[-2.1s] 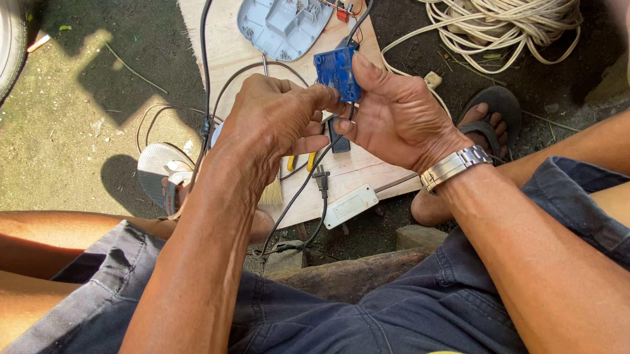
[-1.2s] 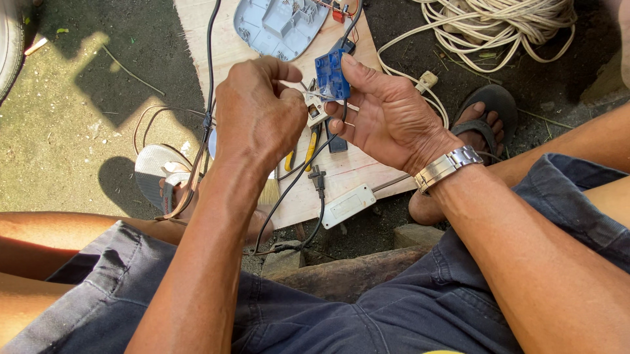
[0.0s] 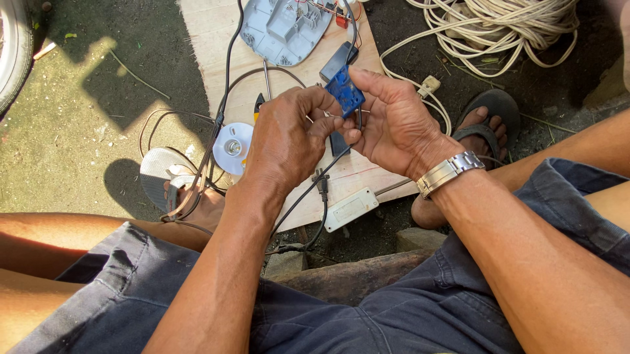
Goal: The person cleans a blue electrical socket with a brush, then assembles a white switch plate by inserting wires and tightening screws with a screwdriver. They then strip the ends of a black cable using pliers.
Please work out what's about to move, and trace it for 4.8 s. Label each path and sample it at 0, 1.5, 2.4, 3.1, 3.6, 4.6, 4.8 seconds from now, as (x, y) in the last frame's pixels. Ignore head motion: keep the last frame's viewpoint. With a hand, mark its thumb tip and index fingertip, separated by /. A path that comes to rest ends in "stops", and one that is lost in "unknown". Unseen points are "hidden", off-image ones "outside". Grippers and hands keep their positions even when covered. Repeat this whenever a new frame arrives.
blue switch base with black cord: (345, 91) (350, 98) (347, 99) (347, 90) (349, 86) (351, 117) (353, 114)
yellow-handled paintbrush: (258, 115) (258, 115) (258, 115) (258, 115) (258, 115) (263, 148) (267, 146)
left hand: (335, 120)/(335, 117) (288, 156)/(296, 129) (304, 134)/(299, 110) (308, 96)/(306, 113) (301, 144)/(294, 133) (282, 156)/(231, 141) (277, 158)/(230, 142)
right hand: (358, 66)/(340, 91) (359, 75)/(351, 91) (359, 75)/(347, 94) (366, 64)/(341, 92) (371, 58)/(346, 86) (357, 93)/(354, 108) (360, 91)/(357, 105)

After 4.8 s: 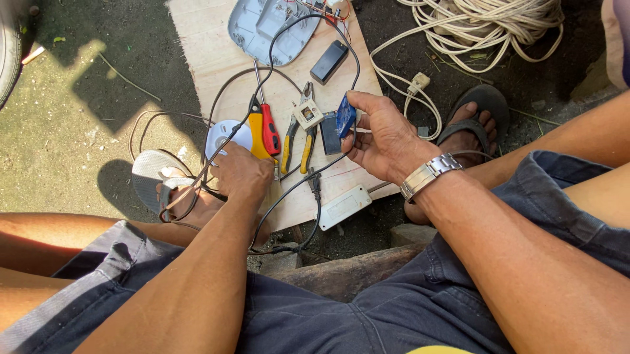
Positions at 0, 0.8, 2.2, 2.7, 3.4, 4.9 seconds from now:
blue switch base with black cord: (345, 116) (340, 92) (330, 80) (329, 83) (323, 82) (322, 82)
yellow-handled paintbrush: (260, 149) (213, 61) (230, 82) (240, 80) (239, 75) (223, 75)
left hand: (272, 161)/(224, 146) (228, 53)/(218, 36) (265, 37)/(235, 17) (262, 27)/(235, 20) (272, 39)/(239, 6) (261, 66)/(230, 36)
right hand: (350, 93)/(349, 107) (354, 67)/(337, 88) (343, 56)/(321, 72) (346, 55)/(317, 70) (343, 53)/(319, 71) (343, 58)/(324, 74)

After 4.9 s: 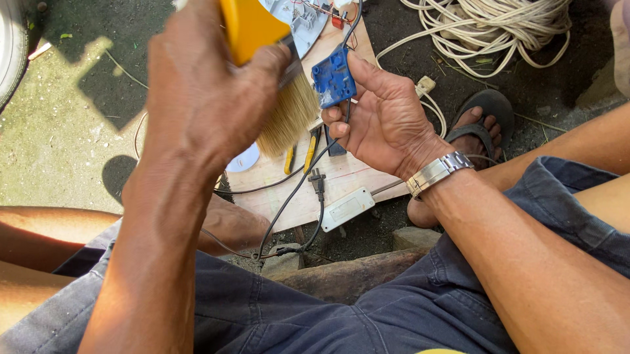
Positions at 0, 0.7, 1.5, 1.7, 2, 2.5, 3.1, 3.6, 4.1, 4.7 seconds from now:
blue switch base with black cord: (334, 78) (337, 73) (333, 75) (336, 75) (338, 73) (336, 78) (335, 77) (331, 90) (333, 85) (333, 84)
yellow-handled paintbrush: (262, 44) (270, 59) (254, 53) (269, 48) (281, 61) (267, 64) (267, 56) (249, 36) (248, 26) (272, 42)
left hand: (274, 58)/(243, 27) (313, 93)/(307, 74) (292, 75)/(286, 54) (297, 83)/(302, 73) (320, 89)/(317, 61) (307, 98)/(304, 87) (302, 85)/(299, 73) (299, 56)/(284, 42) (286, 53)/(277, 38) (286, 72)/(281, 46)
right hand: (356, 54)/(335, 70) (354, 51)/(329, 57) (356, 48)/(333, 67) (355, 49)/(332, 66) (355, 51)/(333, 61) (353, 51)/(332, 68) (351, 47)/(329, 66) (346, 63)/(325, 87) (352, 56)/(331, 80) (351, 55)/(328, 80)

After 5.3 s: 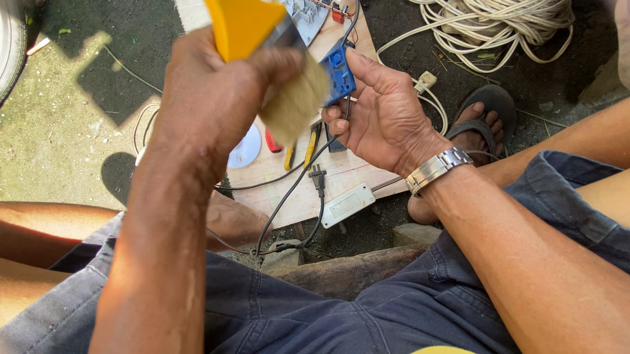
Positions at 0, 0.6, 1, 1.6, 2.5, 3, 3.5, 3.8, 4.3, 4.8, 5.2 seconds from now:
blue switch base with black cord: (338, 75) (340, 68) (336, 81) (335, 79) (333, 80) (337, 82) (337, 95) (338, 85) (353, 99) (372, 93) (379, 75)
yellow-handled paintbrush: (254, 31) (281, 46) (282, 48) (251, 31) (250, 33) (263, 73) (295, 131) (274, 143) (280, 151) (294, 157) (294, 157)
cream square switch cover: (313, 113) (313, 113) (313, 113) (313, 113) (313, 113) (313, 113) (313, 113) (313, 113) (313, 113) (313, 113) (331, 107)
left hand: (291, 65)/(282, 48) (311, 86)/(303, 78) (307, 84)/(301, 78) (290, 66)/(277, 55) (287, 66)/(277, 59) (282, 102)/(281, 100) (303, 154)/(288, 147) (274, 157)/(270, 156) (268, 165)/(271, 152) (278, 145)/(281, 139) (326, 123)/(311, 105)
right hand: (353, 47)/(328, 69) (362, 52)/(327, 69) (347, 55)/(327, 78) (348, 53)/(330, 77) (349, 52)/(331, 77) (346, 54)/(335, 77) (334, 68)/(332, 88) (334, 77)/(329, 81) (334, 96)/(344, 90) (359, 76)/(364, 85) (392, 63)/(369, 65)

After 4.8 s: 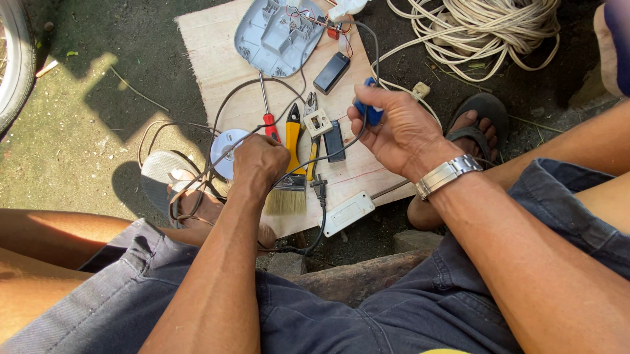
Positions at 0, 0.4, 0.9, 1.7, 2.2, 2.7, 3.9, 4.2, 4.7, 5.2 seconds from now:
blue switch base with black cord: (370, 101) (377, 84) (371, 82) (370, 92) (345, 90) (327, 87) (341, 83) hidden hidden hidden
cream square switch cover: (317, 123) (329, 117) (336, 112) (345, 86) (324, 58) (300, 60) (353, 79) (349, 85) (339, 89) (334, 84)
left hand: (278, 152)/(281, 146) (326, 129)/(311, 112) (318, 127)/(319, 103) (333, 95)/(327, 107) (311, 88)/(283, 46) (291, 84)/(266, 44) (340, 113)/(335, 57) (335, 110)/(334, 56) (322, 108)/(327, 55) (322, 103)/(325, 39)
right hand: (357, 85)/(363, 93) (389, 72)/(367, 74) (405, 55)/(367, 66) (372, 73)/(364, 81) (345, 80)/(337, 64) (350, 53)/(322, 37) (383, 38)/(324, 40) (379, 28)/(312, 33) (376, 29)/(304, 45) (348, 46)/(312, 41)

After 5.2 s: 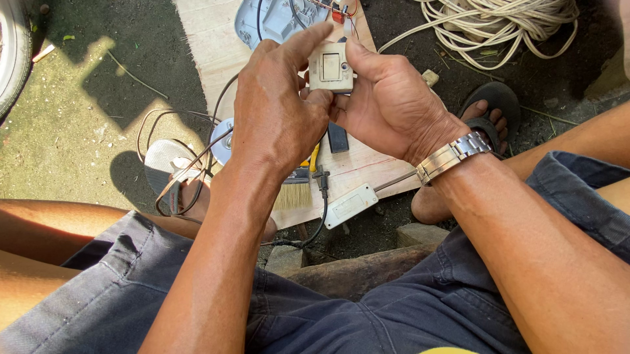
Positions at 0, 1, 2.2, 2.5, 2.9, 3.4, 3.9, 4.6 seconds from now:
blue switch base with black cord: hidden hidden (307, 72) (311, 72) (323, 94) (325, 118) hidden hidden
cream square switch cover: (331, 67) (326, 65) (321, 76) (318, 75) (326, 80) (325, 104) (324, 97) (331, 100)
left hand: (321, 95)/(324, 25) (311, 70)/(320, 87) (311, 98)/(302, 89) (307, 92)/(303, 87) (295, 85)/(314, 93) (309, 103)/(318, 127) (307, 100)/(315, 118) (317, 107)/(319, 119)
right hand: (348, 33)/(310, 29) (352, 35)/(306, 42) (338, 80)/(316, 44) (338, 76)/(318, 49) (348, 72)/(331, 79) (339, 97)/(322, 105) (327, 107)/(318, 109) (338, 107)/(324, 107)

